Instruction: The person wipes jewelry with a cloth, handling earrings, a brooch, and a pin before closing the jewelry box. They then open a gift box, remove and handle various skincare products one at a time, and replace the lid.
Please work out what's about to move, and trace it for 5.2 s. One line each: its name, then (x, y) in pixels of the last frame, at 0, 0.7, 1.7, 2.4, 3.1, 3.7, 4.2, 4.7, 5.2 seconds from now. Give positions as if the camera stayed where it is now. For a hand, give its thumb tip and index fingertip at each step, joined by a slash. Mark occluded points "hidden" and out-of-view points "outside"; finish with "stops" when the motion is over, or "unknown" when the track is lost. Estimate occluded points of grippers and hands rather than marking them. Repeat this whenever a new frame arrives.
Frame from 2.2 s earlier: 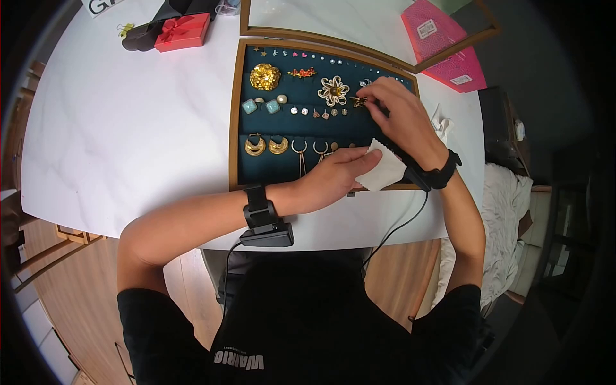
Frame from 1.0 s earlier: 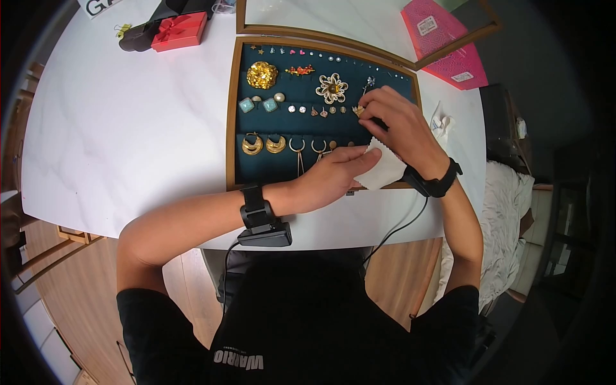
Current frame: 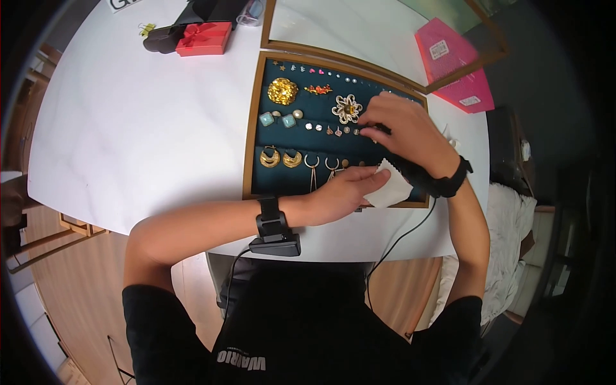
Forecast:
white polishing cloth: (390, 186) (389, 184) (379, 179) (380, 175) (379, 176) (382, 176) (380, 177) stops
round gold brooch: (282, 91) (283, 86) (389, 171) (393, 171) (386, 181) (387, 180) (385, 182) (384, 179) (377, 190)
left hand: (385, 171)/(398, 183) (386, 175)/(393, 181) (374, 152)/(395, 164) (366, 155)/(388, 164) stops
right hand: (369, 130)/(372, 122) (295, 96)/(282, 75) (395, 179)/(391, 165) (392, 187)/(397, 162) (382, 194)/(395, 168) (395, 182)/(398, 160) (386, 193)/(395, 170) (385, 191)/(396, 167) (383, 199)/(391, 176)

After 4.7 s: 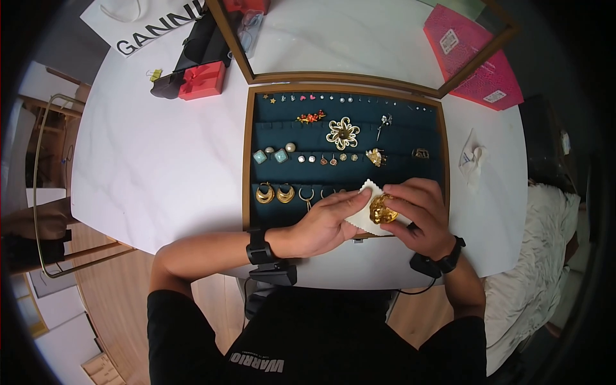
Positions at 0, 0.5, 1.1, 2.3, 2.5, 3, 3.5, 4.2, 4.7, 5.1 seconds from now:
round gold brooch: (383, 209) (375, 221) (379, 211) (390, 202) (390, 202) (384, 214) (388, 206) (383, 213) stops
right hand: (384, 223)/(388, 198) (382, 230)/(384, 209) (385, 224)/(378, 208) (389, 217)/(380, 200) (390, 216)/(380, 201) (386, 225)/(380, 222) (389, 222)/(386, 217) stops

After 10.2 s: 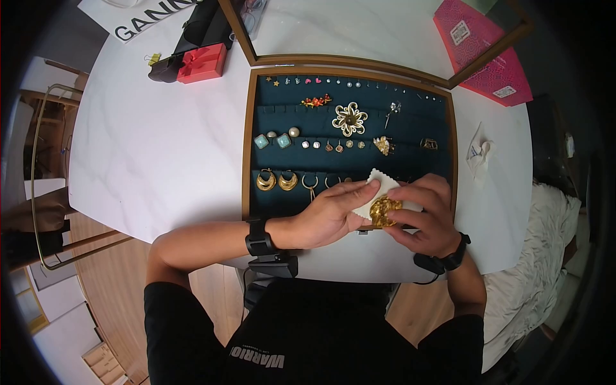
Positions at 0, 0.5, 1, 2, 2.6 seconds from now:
round gold brooch: (386, 211) (388, 210) (388, 210) (397, 203) (391, 210)

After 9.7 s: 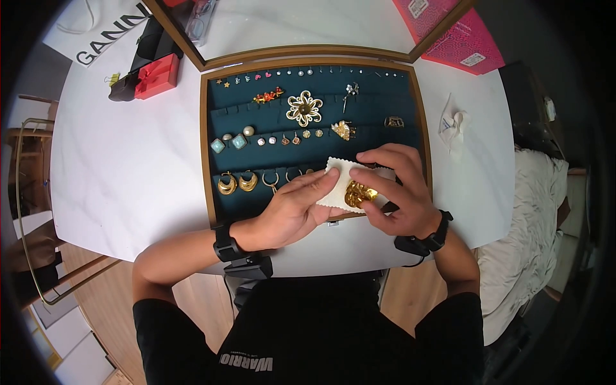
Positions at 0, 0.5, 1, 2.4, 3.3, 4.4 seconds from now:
round gold brooch: (361, 193) (359, 191) (369, 181) (363, 189) (361, 193) (369, 182)
right hand: (363, 202)/(357, 170) (357, 208)/(357, 172) (367, 194)/(368, 160) (359, 203)/(360, 169) (355, 209)/(356, 176) (359, 200)/(365, 166)

